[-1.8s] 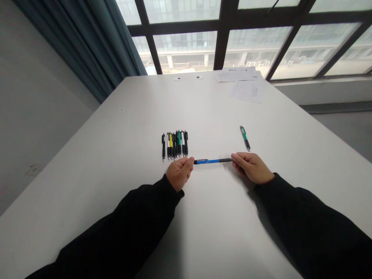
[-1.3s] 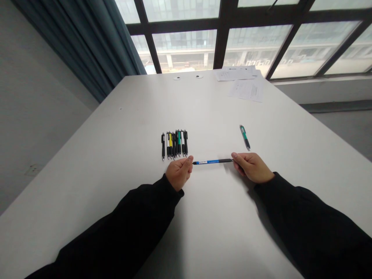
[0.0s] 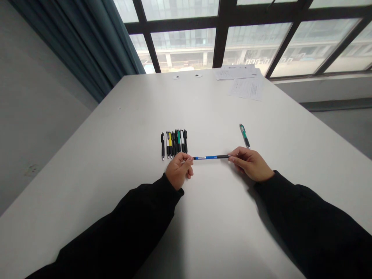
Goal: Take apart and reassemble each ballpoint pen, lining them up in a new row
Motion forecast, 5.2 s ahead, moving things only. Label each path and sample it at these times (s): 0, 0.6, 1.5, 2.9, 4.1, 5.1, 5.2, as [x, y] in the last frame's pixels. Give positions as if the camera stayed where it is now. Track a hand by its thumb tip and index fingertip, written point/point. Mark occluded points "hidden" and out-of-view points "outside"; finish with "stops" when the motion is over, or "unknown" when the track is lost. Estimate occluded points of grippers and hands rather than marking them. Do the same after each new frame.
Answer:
blue pen barrel with black grip: [211, 157] [210, 157] [212, 158] [217, 164] [190, 184] [191, 180] [191, 179]
silver pen tip cone: hidden hidden hidden [227, 144] hidden [215, 178] [214, 178]
left hand: [194, 157]/[190, 162] [193, 159]/[190, 159] [194, 157]/[192, 167] [211, 182]/[209, 181] [211, 183]/[205, 189] [208, 177]/[204, 191] [208, 176]/[205, 191]
right hand: [229, 159]/[231, 160] [228, 160]/[231, 160] [231, 154]/[234, 163] [223, 162]/[217, 163] [212, 180]/[218, 190] [214, 183]/[214, 176] [215, 179]/[212, 174]

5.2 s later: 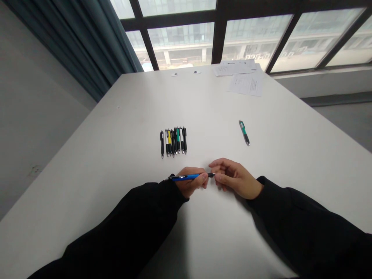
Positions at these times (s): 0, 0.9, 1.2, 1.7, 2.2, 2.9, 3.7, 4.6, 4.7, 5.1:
blue pen barrel with black grip: [191, 177] [189, 174] [189, 174] [186, 168] [184, 166] [188, 171] [185, 167] stops
silver pen tip cone: [214, 175] [215, 172] [214, 172] [214, 172] [221, 165] [218, 162] stops
thin ink refill: hidden hidden hidden hidden [211, 168] [216, 174] [213, 170] [211, 166] stops
left hand: [208, 174]/[205, 188] [206, 170]/[208, 185] [206, 170]/[208, 183] [203, 166]/[210, 173] [202, 163]/[209, 169] [205, 170]/[214, 173] [202, 166]/[208, 170] [199, 161]/[205, 167] stops
right hand: [215, 177]/[212, 172] [214, 176]/[213, 171] [214, 174]/[211, 173] [215, 176]/[214, 173] [226, 168]/[220, 166] [218, 178]/[214, 175] [224, 174]/[223, 175] [226, 165]/[224, 167] stops

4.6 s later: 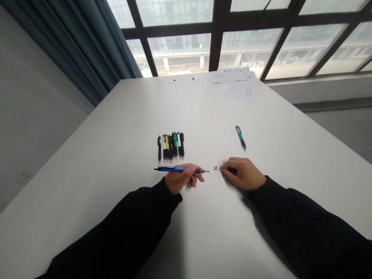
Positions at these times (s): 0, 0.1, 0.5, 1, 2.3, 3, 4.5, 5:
blue pen barrel with black grip: [180, 170] [180, 169] [180, 170] [180, 170] [179, 170] [177, 168] [177, 167] [188, 176]
thin ink refill: [208, 171] [208, 171] [208, 172] [208, 171] [208, 172] [214, 169] stops
left hand: [196, 167]/[202, 172] [196, 166]/[203, 172] [196, 167]/[203, 172] [196, 166]/[203, 172] [196, 167]/[203, 172] [193, 164]/[201, 168] [191, 163]/[200, 166] [196, 171]/[216, 184]
right hand: [223, 170]/[221, 172] [224, 171]/[222, 172] [223, 171]/[222, 171] [221, 170]/[219, 171] [221, 169]/[220, 169] [227, 171]/[227, 173] [229, 170]/[229, 170] [216, 186]/[211, 176]

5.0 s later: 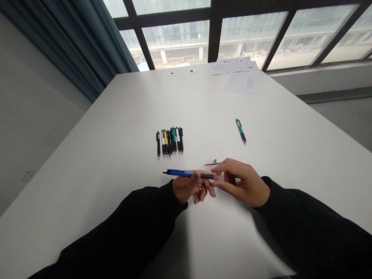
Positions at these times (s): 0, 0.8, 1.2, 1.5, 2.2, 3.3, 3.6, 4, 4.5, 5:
blue pen barrel with black grip: [190, 174] [216, 170] [217, 168] [217, 167] [218, 168] [217, 167] [217, 167] [218, 167] [217, 166] [219, 170]
left hand: [198, 170]/[218, 181] [201, 173]/[203, 169] [200, 171]/[202, 169] [198, 171]/[200, 169] [199, 171]/[199, 168] [198, 171]/[199, 168] [198, 171]/[200, 170] stops
right hand: [218, 184]/[213, 174] [235, 173]/[234, 172] [235, 168]/[236, 167] [234, 169]/[235, 167] [236, 169]/[237, 167] [236, 168]/[240, 168] [236, 166]/[239, 167] [236, 166]/[240, 167] [236, 165]/[239, 166] [237, 170]/[241, 169]

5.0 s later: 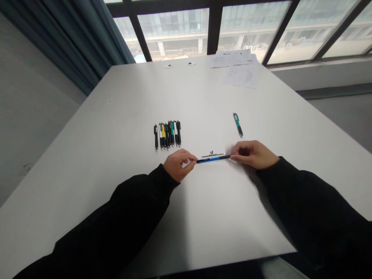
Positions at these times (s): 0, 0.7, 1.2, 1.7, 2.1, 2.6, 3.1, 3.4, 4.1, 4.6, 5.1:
blue pen barrel with black grip: [214, 159] [216, 164] [212, 187] [214, 187] [214, 189] [214, 189] [216, 190] [215, 188] stops
thin ink refill: [213, 155] [213, 155] [213, 155] [217, 154] [229, 160] [231, 157] [230, 161] [225, 164] hidden hidden hidden
left hand: [195, 161]/[197, 160] [175, 171]/[215, 170] [219, 190]/[217, 192] [218, 199]/[218, 194] [218, 201]/[219, 195] [218, 202]/[219, 196] [220, 200]/[220, 197] [220, 199]/[220, 194] stops
right hand: [232, 158]/[236, 159] [237, 155]/[237, 155] [224, 161]/[222, 152] [227, 160]/[231, 160] [239, 155]/[237, 153] [238, 149]/[241, 152] [235, 149]/[234, 153] [226, 173]/[218, 164] [225, 164]/[225, 166] [218, 158]/[216, 153] [215, 163]/[214, 158]

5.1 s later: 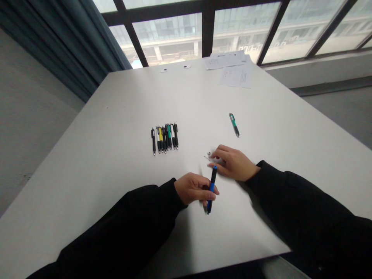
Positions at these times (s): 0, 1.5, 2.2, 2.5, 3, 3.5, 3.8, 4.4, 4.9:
small metal pen spring: [208, 158] [217, 154] [218, 152] [218, 153] [219, 155] [219, 154] [218, 152] [218, 158] [219, 159]
right hand: [213, 165]/[212, 159] [218, 154]/[215, 152] [220, 152]/[215, 147] [220, 154]/[217, 152] [219, 154]/[218, 156] [221, 155]/[218, 153] [221, 154]/[218, 151] [223, 157]/[221, 153] [222, 159]/[219, 154]

